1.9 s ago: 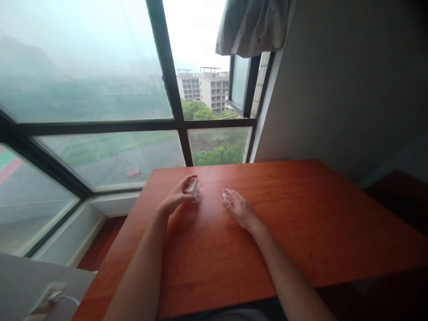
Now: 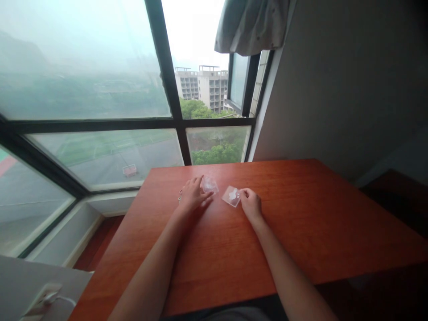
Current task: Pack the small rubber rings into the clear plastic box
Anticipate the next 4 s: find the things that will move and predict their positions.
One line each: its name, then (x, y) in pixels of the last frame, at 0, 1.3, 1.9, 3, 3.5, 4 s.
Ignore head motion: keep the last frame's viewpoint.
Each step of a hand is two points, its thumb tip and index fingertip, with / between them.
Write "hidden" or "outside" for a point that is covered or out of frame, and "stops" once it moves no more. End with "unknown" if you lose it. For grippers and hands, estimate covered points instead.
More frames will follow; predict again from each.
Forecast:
clear plastic box: (209, 185) (198, 183) stops
clear plastic lid: (231, 196) (211, 189) (211, 189) (211, 189) (211, 189) (212, 184)
left hand: (211, 192)/(204, 176) (182, 188)/(183, 185) (184, 188)/(186, 186) (206, 198)/(206, 200) (225, 206)/(228, 204) (225, 205)/(228, 203)
right hand: (242, 190)/(239, 195) (219, 207)/(212, 202) (222, 202)/(219, 198) (224, 202)/(220, 197) (228, 203)/(223, 196) (228, 203)/(224, 194)

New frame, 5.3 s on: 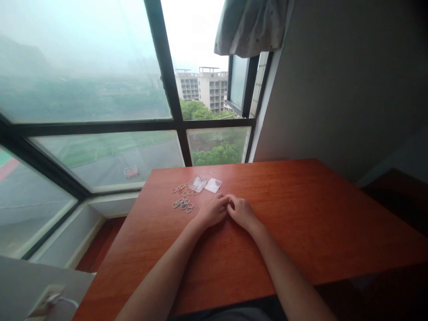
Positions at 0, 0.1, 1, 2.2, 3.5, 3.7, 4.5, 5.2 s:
left hand: (226, 209)/(230, 206) (226, 209)/(230, 207) (225, 209)/(230, 206) (226, 209)/(230, 207) (225, 209)/(230, 207) (225, 209)/(230, 207) (225, 209)/(229, 208) (197, 189)/(198, 185)
right hand: (229, 205)/(225, 200) (229, 205)/(225, 200) (229, 205)/(225, 200) (229, 205)/(225, 201) (229, 205)/(225, 200) (228, 205)/(224, 200) (228, 205)/(225, 201) (221, 206)/(218, 194)

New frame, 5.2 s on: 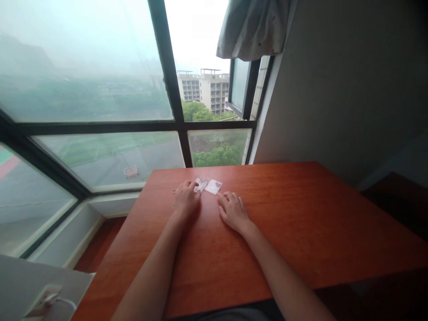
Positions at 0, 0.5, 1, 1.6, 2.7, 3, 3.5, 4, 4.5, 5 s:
clear plastic box: (200, 185) (203, 186) (208, 188) (212, 193) stops
clear plastic lid: (213, 186) (217, 187) (222, 190) (228, 194) stops
bunch of small rubber rings: (182, 200) (182, 200) (182, 200) (188, 205) (199, 214) (206, 215) (217, 218) (222, 218) (221, 220) (221, 225)
left hand: (198, 190)/(198, 186) (204, 194)/(208, 191) (210, 197)/(214, 195) (197, 188)/(196, 181) (201, 210)/(200, 213) (220, 219)/(220, 221) (218, 220)/(212, 209) (218, 225)/(216, 220) (218, 218)/(218, 207) (216, 218)/(219, 213)
right hand: (221, 207)/(218, 195) (221, 206)/(220, 194) (225, 203)/(225, 198) (235, 200)/(232, 197) (233, 202)/(229, 198) (233, 202)/(229, 197) (235, 200)/(232, 195) (229, 215)/(225, 212) (225, 213)/(221, 210) (223, 212)/(219, 210)

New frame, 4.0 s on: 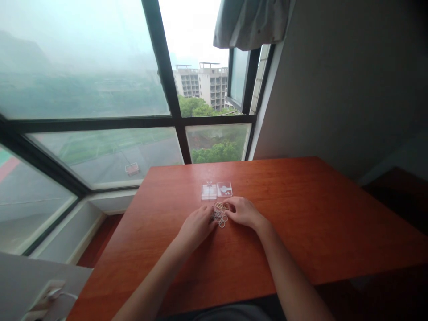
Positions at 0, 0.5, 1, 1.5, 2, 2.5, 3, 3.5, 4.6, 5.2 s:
left hand: (216, 222)/(215, 217) (216, 215)/(216, 204) (214, 215)/(217, 210) (212, 205)/(212, 203) (205, 200)/(205, 202) (207, 199)/(208, 201) (208, 191)/(210, 191) (208, 199)/(209, 199) stops
right hand: (227, 212)/(223, 209) (224, 210)/(219, 207) (221, 209)/(217, 207) (230, 200)/(226, 198) (232, 200)/(228, 197) (234, 199)/(230, 198) (226, 209)/(224, 208) (224, 209)/(224, 209) (226, 218)/(226, 219) (226, 196)/(226, 200)

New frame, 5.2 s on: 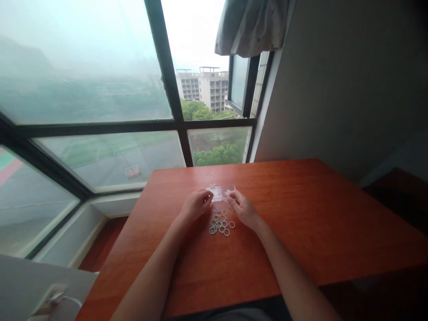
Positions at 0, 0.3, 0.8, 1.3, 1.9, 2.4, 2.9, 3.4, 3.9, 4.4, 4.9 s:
left hand: (211, 198)/(213, 199) (217, 198)/(220, 199) (218, 198)/(220, 198) (205, 188)/(205, 188) (204, 190)/(205, 189) (205, 191)/(206, 190) (204, 192)/(206, 191) (204, 192)/(206, 190) (204, 192)/(207, 191) (228, 201)/(227, 204) (218, 198)/(218, 200)
right hand: (228, 198)/(229, 202) (228, 198)/(229, 201) (229, 197)/(230, 200) (229, 199)/(229, 202) (226, 212)/(226, 212) (225, 213)/(225, 211) (228, 214)/(227, 212) (229, 217)/(230, 218) (228, 211)/(229, 212) (228, 201)/(229, 202) (228, 203)/(228, 203)

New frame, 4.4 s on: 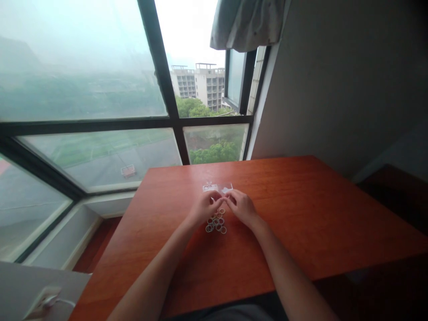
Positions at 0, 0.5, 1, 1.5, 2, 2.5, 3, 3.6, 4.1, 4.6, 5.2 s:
left hand: (225, 199)/(224, 202) (215, 196)/(215, 198) (201, 187)/(201, 188) (202, 189)/(202, 189) (202, 190)/(203, 189) (202, 190)/(203, 189) (208, 192)/(210, 191) (213, 193)/(214, 193) (204, 188)/(204, 187) stops
right hand: (225, 199)/(225, 200) (225, 201)/(225, 201) (223, 208)/(223, 209) (223, 218)/(221, 217) (218, 226)/(215, 224) (218, 218)/(217, 218) (222, 200)/(224, 201) (224, 197)/(226, 199) (222, 204)/(223, 205) (223, 221)/(222, 220) (225, 226)/(222, 227)

